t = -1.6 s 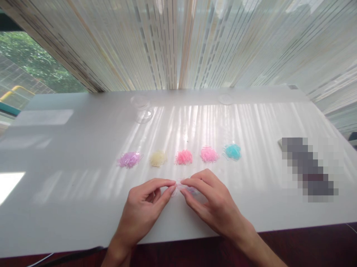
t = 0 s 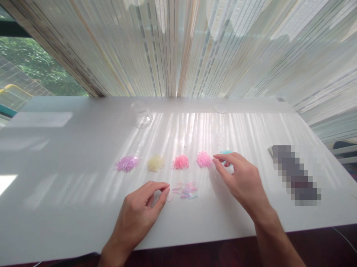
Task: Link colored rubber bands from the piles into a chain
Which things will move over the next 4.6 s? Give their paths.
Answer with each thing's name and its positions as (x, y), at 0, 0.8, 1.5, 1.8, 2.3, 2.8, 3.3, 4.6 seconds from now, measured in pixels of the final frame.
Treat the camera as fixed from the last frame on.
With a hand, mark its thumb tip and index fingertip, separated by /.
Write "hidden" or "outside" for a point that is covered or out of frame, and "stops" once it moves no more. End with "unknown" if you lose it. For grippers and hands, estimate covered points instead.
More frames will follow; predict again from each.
small bunch of mixed-color rubber bands: (186, 191) (181, 194) (189, 199) (189, 199) (189, 199) (188, 184) (191, 180) (196, 184)
left hand: (166, 192)/(168, 191) (176, 190)/(179, 183) (180, 188)/(182, 192) (185, 184)/(187, 189) (164, 178)/(166, 181) (149, 153)/(150, 156) (143, 156)/(153, 151) (182, 189)/(187, 191)
right hand: (215, 161)/(213, 161) (186, 189)/(183, 193) (194, 186)/(191, 193) (195, 186)/(190, 176) (186, 182)/(183, 184) (198, 188)/(193, 193) (200, 184)/(194, 190) (198, 186)/(195, 190)

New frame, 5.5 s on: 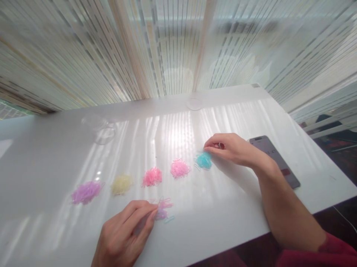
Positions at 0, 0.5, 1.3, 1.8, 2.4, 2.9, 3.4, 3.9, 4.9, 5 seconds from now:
left hand: (151, 214)/(157, 209) (150, 212)/(157, 210) (151, 213)/(157, 212) (147, 215)/(152, 211) (145, 216)/(149, 208) (153, 212)/(158, 207) (153, 211)/(155, 209) (143, 212)/(145, 207) (140, 216)/(143, 212) (139, 216)/(142, 211)
right hand: (207, 148)/(207, 153) (211, 148)/(200, 153) (168, 201)/(166, 202) (166, 201)/(170, 206) (166, 200)/(170, 205) (165, 205)/(166, 209) (171, 200)/(166, 205) (202, 149)/(202, 152) (195, 161)/(194, 158) (194, 159)/(193, 156)

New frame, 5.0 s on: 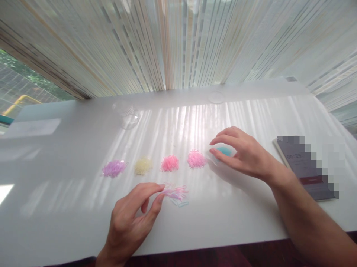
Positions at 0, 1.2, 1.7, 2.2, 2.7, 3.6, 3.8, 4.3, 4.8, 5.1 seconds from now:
teal rubber band: (183, 204) (182, 203) (200, 164) (216, 144) hidden hidden hidden hidden hidden hidden
left hand: (159, 194)/(163, 190) (174, 206)/(180, 208) (170, 201)/(173, 199) (163, 199)/(167, 198) (162, 194)/(168, 186) (167, 192)/(170, 193) (161, 187)/(161, 189) (175, 189)/(177, 190) (172, 187)/(175, 184) (171, 188)/(175, 184)
right hand: (214, 151)/(212, 148) (187, 203)/(186, 205) (207, 165)/(202, 168) (219, 142)/(218, 148) (217, 143)/(216, 149) (182, 201)/(180, 198) (181, 204)/(180, 197) (181, 192)/(180, 190) (186, 187)/(186, 191) (188, 182)/(186, 187)

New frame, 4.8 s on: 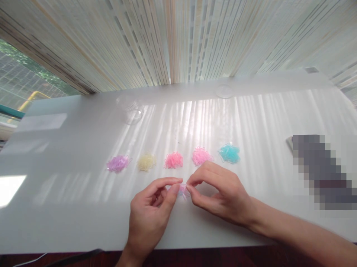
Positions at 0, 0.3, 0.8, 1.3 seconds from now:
pink rubber band: (184, 185) (184, 183) (206, 157) hidden
left hand: (176, 185)/(179, 182) (174, 185)/(179, 182) (159, 185)/(165, 181) (166, 191)/(170, 182)
right hand: (191, 185)/(190, 190) (192, 181)/(190, 186) (211, 157)/(210, 159) (210, 160)/(205, 161)

